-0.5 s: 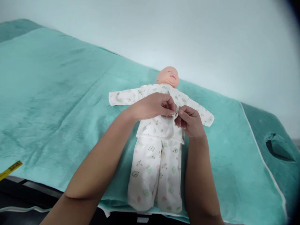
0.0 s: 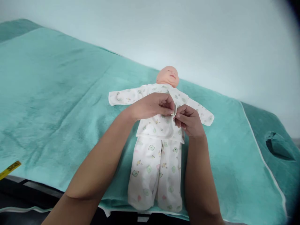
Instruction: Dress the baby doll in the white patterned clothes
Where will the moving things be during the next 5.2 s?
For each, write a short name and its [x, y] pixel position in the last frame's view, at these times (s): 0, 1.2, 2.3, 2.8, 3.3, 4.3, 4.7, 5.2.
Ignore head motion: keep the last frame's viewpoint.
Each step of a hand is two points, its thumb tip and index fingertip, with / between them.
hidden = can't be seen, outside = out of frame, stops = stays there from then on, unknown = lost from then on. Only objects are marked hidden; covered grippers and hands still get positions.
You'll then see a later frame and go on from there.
white patterned baby shirt: [163, 114] [162, 113] [162, 112] [162, 112] [168, 116] [163, 112] [164, 111] [171, 116]
left hand: [171, 113]/[173, 112] [168, 113]/[168, 113] [168, 113]/[171, 108] [169, 110]/[171, 105] [162, 139]/[164, 132] [113, 95]/[111, 93] [105, 87]/[101, 85] [138, 135]/[141, 125]
right hand: [175, 114]/[177, 115] [168, 116]/[175, 111] [168, 115]/[176, 112] [172, 110]/[176, 109] [168, 141]/[173, 132] [208, 113]/[208, 115] [216, 108]/[215, 111] [185, 139]/[187, 137]

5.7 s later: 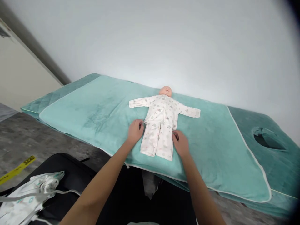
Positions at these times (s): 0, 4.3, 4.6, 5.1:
crumpled white garment with teal print: [29, 197] hidden [218, 142] [218, 142]
left hand: [142, 125]/[144, 123] [154, 110]/[156, 105] [162, 98]/[165, 97] [161, 99]/[164, 97]

